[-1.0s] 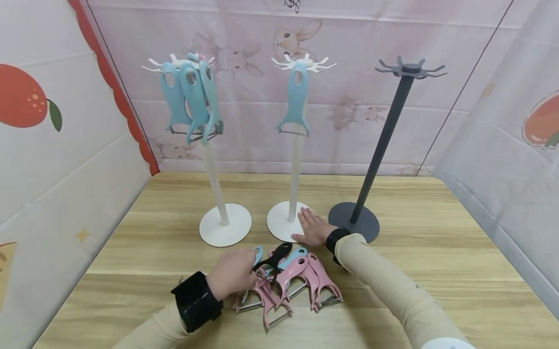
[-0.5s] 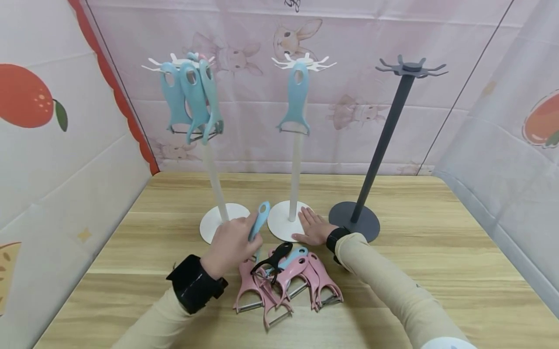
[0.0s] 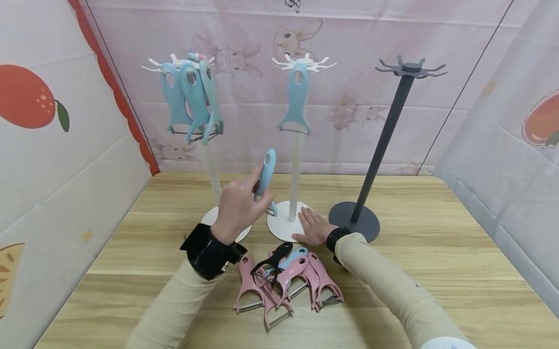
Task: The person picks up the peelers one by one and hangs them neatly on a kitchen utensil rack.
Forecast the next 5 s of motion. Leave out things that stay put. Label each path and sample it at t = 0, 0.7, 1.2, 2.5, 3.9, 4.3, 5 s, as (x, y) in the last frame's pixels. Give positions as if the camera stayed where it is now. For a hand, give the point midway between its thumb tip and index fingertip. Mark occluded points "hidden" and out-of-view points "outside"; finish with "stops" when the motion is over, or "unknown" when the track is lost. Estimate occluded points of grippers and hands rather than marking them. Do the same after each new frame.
light blue peeler: (266, 179) (271, 106) (279, 93) stops
black peeler: (273, 259) (273, 259) (273, 259) (273, 259) (285, 252) (284, 248) (271, 187)
left hand: (261, 176) (265, 108) (272, 93) (266, 169) (279, 255) (277, 252) (271, 185)

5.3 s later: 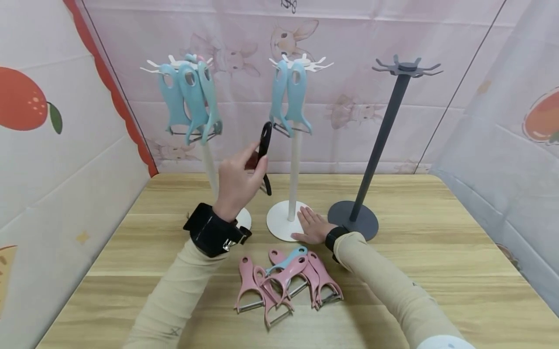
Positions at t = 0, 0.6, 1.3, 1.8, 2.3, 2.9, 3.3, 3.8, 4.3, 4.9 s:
black peeler: (264, 153) (256, 107) (264, 88) (271, 84) (272, 95) stops
pink peeler: (323, 277) (323, 277) (323, 277) (323, 277) (323, 277) (323, 277) (323, 277) (323, 277) (320, 274) (320, 252)
left hand: (261, 150) (253, 103) (260, 86) (267, 89) (256, 109) (273, 179) (274, 213) (271, 224) (269, 229) unknown

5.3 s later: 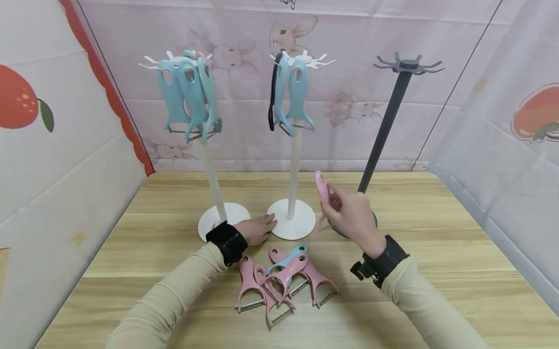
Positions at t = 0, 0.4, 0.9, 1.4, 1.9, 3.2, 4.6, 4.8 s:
pink peeler: (324, 196) (324, 145) (324, 92) (316, 93) stops
pink peeler: (316, 279) (316, 279) (316, 279) (316, 279) (316, 279) (316, 279) (328, 261) (328, 242)
right hand: (320, 192) (321, 144) (321, 91) (314, 90) (320, 111) (309, 262) (324, 267) (328, 251)

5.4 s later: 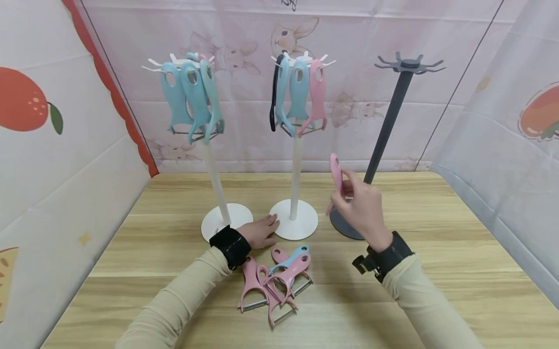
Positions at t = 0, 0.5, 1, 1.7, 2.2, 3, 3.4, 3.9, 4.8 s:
pink peeler: (336, 179) (343, 123) (336, 91) (329, 91) stops
right hand: (334, 180) (341, 125) (334, 89) (328, 88) (333, 106) (332, 187) (345, 209) (355, 217) (351, 221)

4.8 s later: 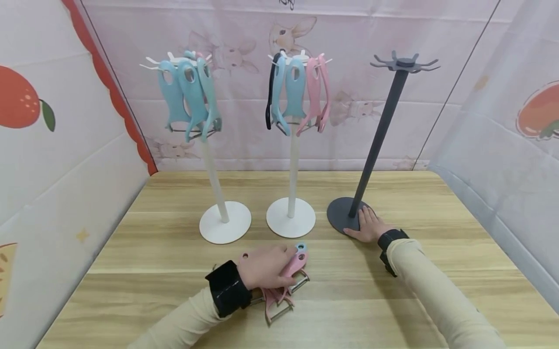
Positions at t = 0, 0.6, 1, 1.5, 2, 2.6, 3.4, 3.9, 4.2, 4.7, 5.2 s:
pink peeler: (293, 267) (294, 263) (303, 245) (330, 186) (353, 139) (371, 100) (386, 94) stops
light blue peeler: (300, 249) (300, 249) (300, 249) (300, 249) (300, 249) (300, 249) (300, 249) (300, 249) (300, 249) (300, 249) (287, 274)
left hand: (292, 268) (284, 269) (301, 244) (323, 191) (343, 153) (362, 118) (375, 113) (359, 143) (342, 181) (320, 223) (301, 249)

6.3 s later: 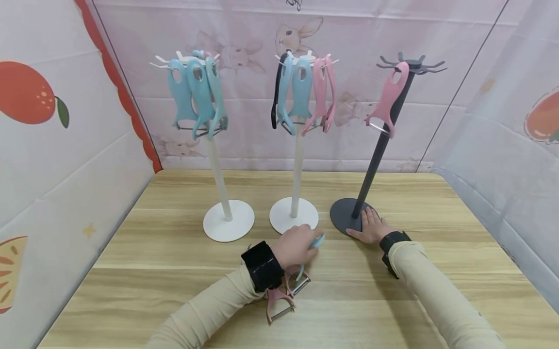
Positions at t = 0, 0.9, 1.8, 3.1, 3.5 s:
light blue peeler: (310, 250) (351, 179) (363, 104) (373, 91) (373, 92)
left hand: (315, 241) (349, 173) (360, 102) (363, 113) (348, 153)

